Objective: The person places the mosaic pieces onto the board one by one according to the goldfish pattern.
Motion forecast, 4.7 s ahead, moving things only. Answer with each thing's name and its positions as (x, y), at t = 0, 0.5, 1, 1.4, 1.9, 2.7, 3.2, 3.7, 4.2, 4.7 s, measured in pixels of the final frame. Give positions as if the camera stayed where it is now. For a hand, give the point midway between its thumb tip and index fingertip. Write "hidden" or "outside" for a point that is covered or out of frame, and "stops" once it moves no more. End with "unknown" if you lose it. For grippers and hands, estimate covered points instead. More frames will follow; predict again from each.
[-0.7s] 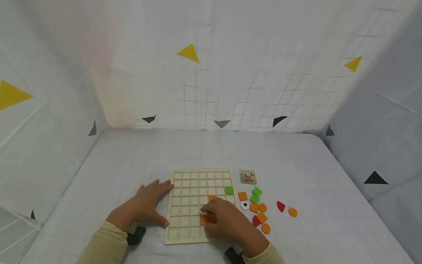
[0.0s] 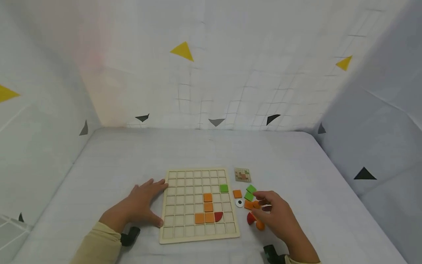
orange round tile: (260, 225) (260, 225) (260, 224) (260, 224) (246, 216) (180, 219) stops
right hand: (255, 202) (263, 220) (259, 223) (260, 224) (243, 212) (179, 220) (177, 220) (183, 219) (227, 212) (269, 205)

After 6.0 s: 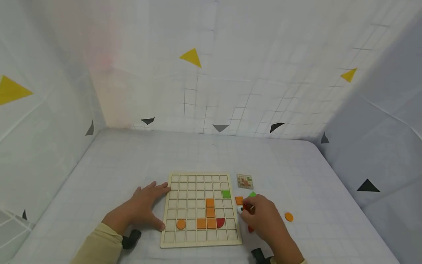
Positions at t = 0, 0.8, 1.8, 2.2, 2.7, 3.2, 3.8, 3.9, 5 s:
red quarter-circle tile: (247, 208) (191, 219) (192, 222) (192, 223) (192, 223) (192, 223) (192, 223) (192, 223) hidden
orange round tile: (289, 217) (289, 217) (289, 217) (289, 217) (289, 217) (289, 216) (277, 211) (271, 209) (175, 211)
right hand: (246, 209) (192, 224) (191, 221) (229, 209) (284, 212) (291, 213) (278, 207) (271, 205) (177, 212)

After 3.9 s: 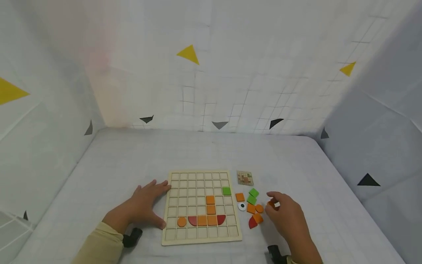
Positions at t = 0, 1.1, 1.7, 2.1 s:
orange round tile: (271, 205) (176, 209) (170, 211) (170, 211)
right hand: (271, 201) (178, 210) (173, 212) (174, 213)

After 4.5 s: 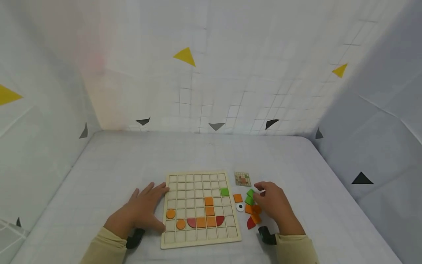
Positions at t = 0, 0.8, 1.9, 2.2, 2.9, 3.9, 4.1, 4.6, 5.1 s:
green square tile: (251, 194) (253, 191) (251, 192) (248, 187) (217, 192) stops
right hand: (259, 192) (254, 194) (253, 195) (249, 190) (221, 194) (216, 191) (225, 180) (252, 182) (260, 210)

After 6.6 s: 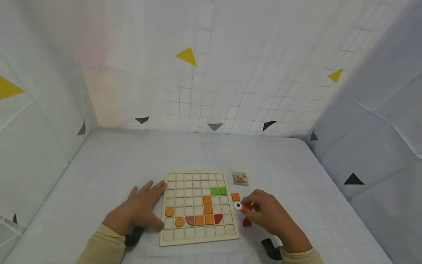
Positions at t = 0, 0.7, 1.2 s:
orange square tile: (247, 209) (200, 205) (199, 208)
right hand: (246, 210) (200, 208) (200, 212)

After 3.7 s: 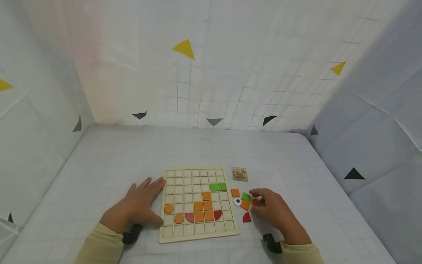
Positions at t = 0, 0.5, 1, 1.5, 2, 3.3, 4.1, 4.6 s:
white round eye tile: (237, 202) (238, 201) (236, 194) (205, 196) (190, 203) (188, 208) stops
right hand: (254, 202) (237, 199) (236, 194) (206, 201) (188, 207) (213, 193) (239, 196) (236, 194)

